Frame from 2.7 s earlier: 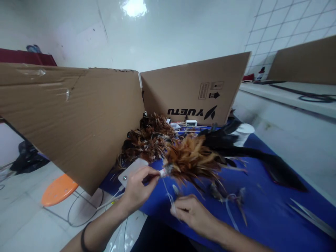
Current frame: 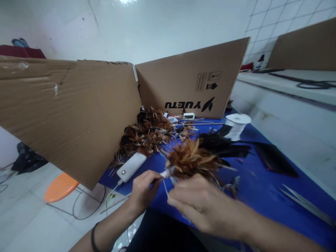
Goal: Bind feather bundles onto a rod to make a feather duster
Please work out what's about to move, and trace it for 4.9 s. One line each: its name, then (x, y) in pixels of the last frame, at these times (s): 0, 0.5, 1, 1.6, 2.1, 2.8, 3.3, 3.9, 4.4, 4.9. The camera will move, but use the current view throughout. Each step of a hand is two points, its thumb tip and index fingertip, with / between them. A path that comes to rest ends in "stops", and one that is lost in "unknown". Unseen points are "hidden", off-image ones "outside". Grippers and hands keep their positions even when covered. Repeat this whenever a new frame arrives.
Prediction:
feather duster on a wooden rod: (192, 158) (224, 215) (189, 158) (221, 208) (189, 157) (180, 151) (184, 153) (187, 154) (186, 153) (186, 152)
white binding ribbon: (165, 188) (170, 182) (166, 190) (168, 181) (177, 188) (188, 198) (192, 210) (198, 210) (197, 210) (196, 205)
left hand: (160, 179)/(162, 180) (165, 208)/(175, 211) (156, 178)/(158, 178) (165, 205)/(175, 208) (157, 177)/(158, 174) (168, 173)/(167, 170) (174, 173)/(173, 170) (176, 174)/(175, 172) (172, 171)/(171, 175) (174, 167)/(172, 173)
right hand: (172, 201)/(181, 213) (167, 165)/(168, 165) (171, 202)/(181, 212) (165, 167)/(166, 167) unknown

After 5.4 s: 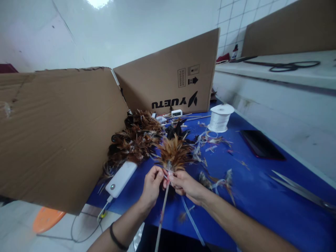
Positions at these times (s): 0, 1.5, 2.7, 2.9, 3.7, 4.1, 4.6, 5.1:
feather duster on a wooden rod: (173, 153) (179, 153) (179, 155) (179, 156) (179, 156) (180, 155) stops
white binding ribbon: (189, 216) (177, 172) (199, 198) (190, 203) (181, 212) stops
left hand: (163, 171)/(166, 175) (177, 177)/(175, 177) (173, 179)/(178, 181) (173, 178)/(177, 182) (176, 180)/(172, 180) (172, 182)/(175, 182) stops
right hand: (167, 175)/(171, 183) (180, 164)/(176, 165) (184, 173)/(178, 174) (181, 180)/(180, 183) (181, 181)/(180, 185) (181, 177)/(176, 178) (180, 176)/(177, 175) (180, 176)/(177, 174)

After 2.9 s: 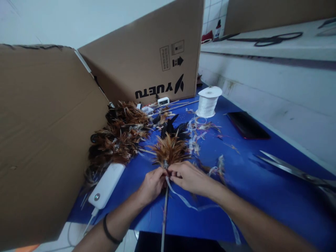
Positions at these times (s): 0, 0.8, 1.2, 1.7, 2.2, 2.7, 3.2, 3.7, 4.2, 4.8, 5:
feather duster on a wooden rod: (169, 150) (169, 150) (170, 149) (171, 148) (171, 147) (171, 145) (171, 144) (172, 144) (171, 145) (160, 137) (146, 126)
white binding ribbon: (185, 201) (175, 213) (175, 215) (177, 213) (176, 212) (176, 210) (175, 208) (174, 206) (171, 216) (165, 218) (163, 213)
left hand: (164, 176)/(169, 179) (167, 178)/(164, 178) (164, 180)/(167, 180) (164, 180)/(169, 180) (163, 179)/(169, 179) (162, 178)/(170, 175) (161, 176)/(168, 175) (159, 172)/(164, 173) (163, 168)/(165, 168) (160, 159)/(160, 163) (151, 152)/(150, 152)
right hand: (173, 176)/(173, 181) (173, 178)/(172, 182) (173, 174)/(168, 175) (172, 172)/(168, 172) (172, 172)/(168, 171) (174, 169)/(171, 167) (182, 166)/(176, 164) (185, 169)/(177, 164) (177, 163)/(176, 168) (171, 165)/(165, 168) (162, 181)/(158, 184)

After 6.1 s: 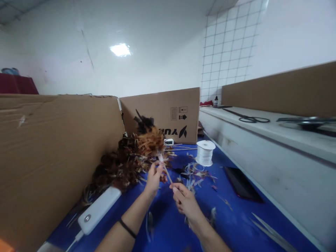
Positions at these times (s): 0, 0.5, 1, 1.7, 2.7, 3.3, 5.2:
feather duster on a wooden rod: (152, 142) (169, 136) (164, 135) (143, 154) (158, 154) (165, 147) (166, 131)
white binding ribbon: (162, 162) (172, 193) (179, 196) (161, 194) (167, 209) (184, 204) (160, 199)
left hand: (162, 165)/(162, 164) (167, 175)/(169, 179) (165, 174)/(166, 175) (155, 167)/(160, 167) (164, 172)/(168, 177) (160, 168)/(165, 170) (161, 153)/(162, 154)
right hand: (172, 186)/(171, 188) (182, 179)/(183, 185) (181, 181)/(186, 184) (170, 187)/(169, 194) (175, 179)/(175, 183) (304, 237)/(296, 234) unknown

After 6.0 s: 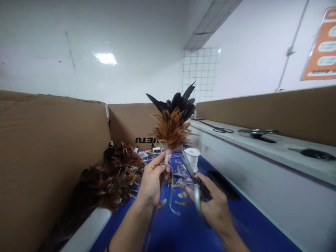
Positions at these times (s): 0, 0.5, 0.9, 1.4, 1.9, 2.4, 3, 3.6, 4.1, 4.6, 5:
feather duster on a wooden rod: (171, 130) (177, 135) (184, 137) (192, 143) (191, 142) (188, 141) (183, 137) (192, 142) (193, 142) (188, 140) (189, 139)
white binding ribbon: (171, 193) (168, 204) (170, 209) (174, 212) (182, 207) (177, 208) (168, 211) (175, 207) (178, 208) (174, 207) (172, 210)
left hand: (169, 166)/(168, 152) (175, 167)/(172, 155) (179, 171)/(176, 159) (184, 175)/(185, 166) (184, 174)/(184, 166) (181, 173)/(182, 163) (176, 169)/(173, 159) (182, 174)/(180, 164) (182, 175)/(181, 164) (179, 171)/(176, 161) (180, 171)/(176, 161)
right hand: (191, 191)/(194, 175) (194, 191)/(196, 178) (194, 190)/(196, 178) (197, 190)/(197, 179) (201, 193)/(196, 181) (200, 192)/(196, 181) (189, 191)/(194, 179) (193, 189)/(198, 179) (198, 190)/(198, 180) (193, 189)/(197, 180) (192, 190)/(197, 179)

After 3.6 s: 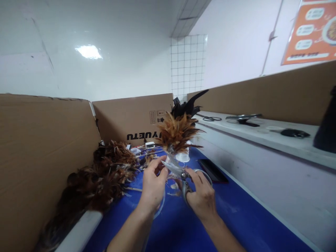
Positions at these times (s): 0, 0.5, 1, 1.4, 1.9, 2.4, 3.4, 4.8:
white binding ribbon: (163, 201) (165, 201) (161, 201) (159, 204) (163, 203) (162, 202) (168, 156) (165, 152)
left hand: (168, 167)/(167, 156) (169, 168)/(168, 157) (165, 164)/(163, 154) (166, 165)/(163, 155) (169, 167)/(167, 157) (167, 165)/(165, 155) (170, 170)/(165, 153) (168, 168)/(159, 153)

